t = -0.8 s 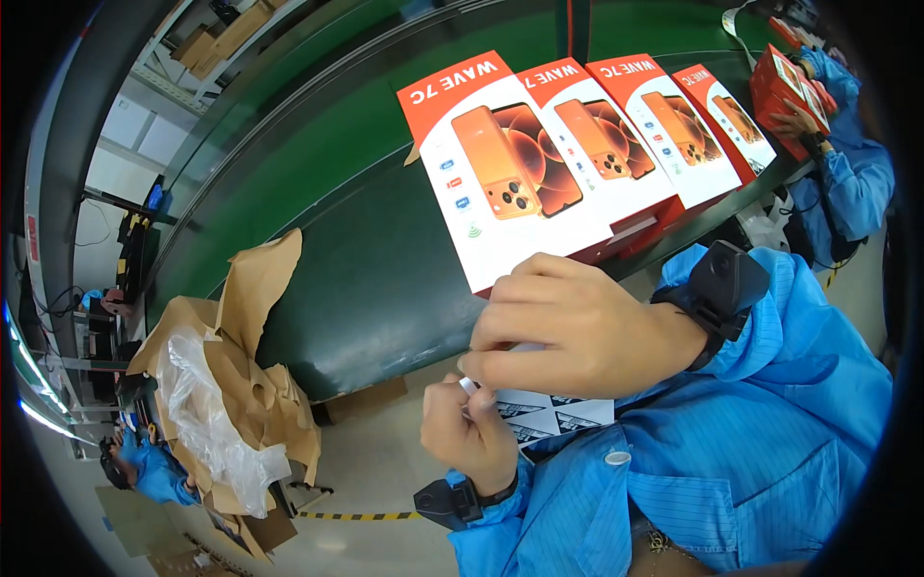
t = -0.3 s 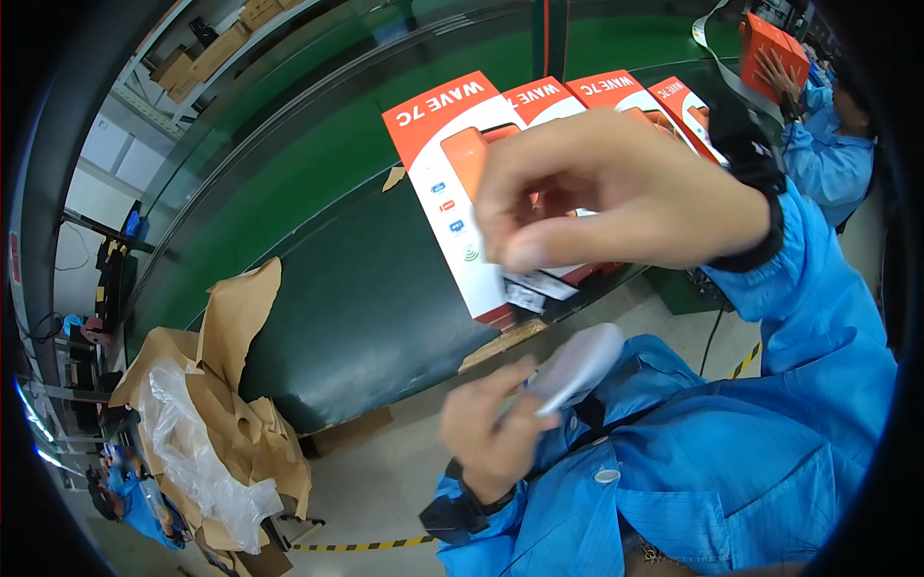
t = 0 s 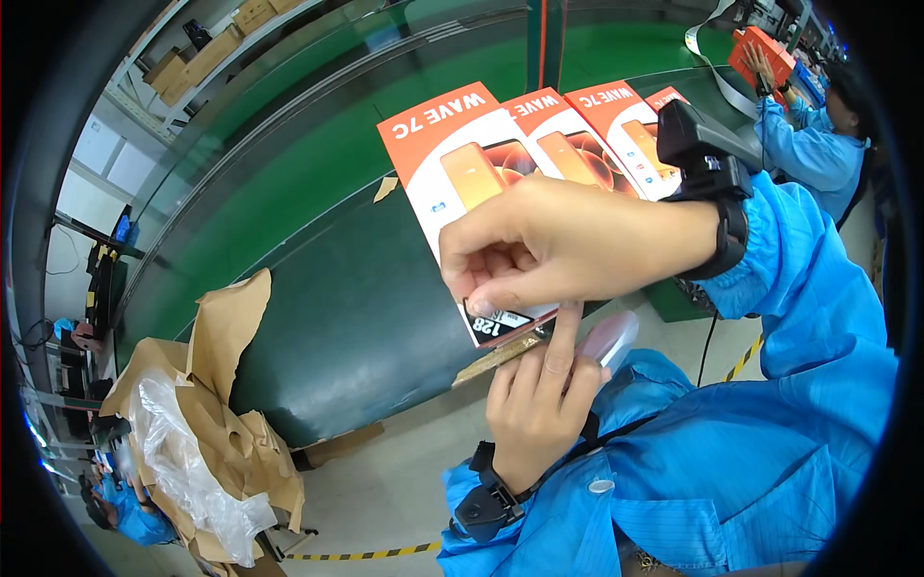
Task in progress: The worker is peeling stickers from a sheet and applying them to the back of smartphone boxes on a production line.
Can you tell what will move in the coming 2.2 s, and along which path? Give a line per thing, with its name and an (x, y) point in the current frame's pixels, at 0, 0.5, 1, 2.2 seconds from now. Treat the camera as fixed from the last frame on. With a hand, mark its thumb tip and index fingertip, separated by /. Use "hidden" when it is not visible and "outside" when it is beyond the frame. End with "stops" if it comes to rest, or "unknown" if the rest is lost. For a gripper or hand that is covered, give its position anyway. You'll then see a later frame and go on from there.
sheet of triangular stickers: (606, 346) (606, 339) (607, 342) (618, 398)
black and white triangular sticker: (492, 322) (487, 326) (484, 327) (460, 321)
left hand: (603, 363)/(568, 373) (601, 355)/(567, 367) (601, 356)/(568, 368) (595, 387)/(568, 389)
right hand: (484, 312)/(489, 297) (475, 311)/(480, 304) (471, 302)/(452, 231) (625, 384)/(607, 351)

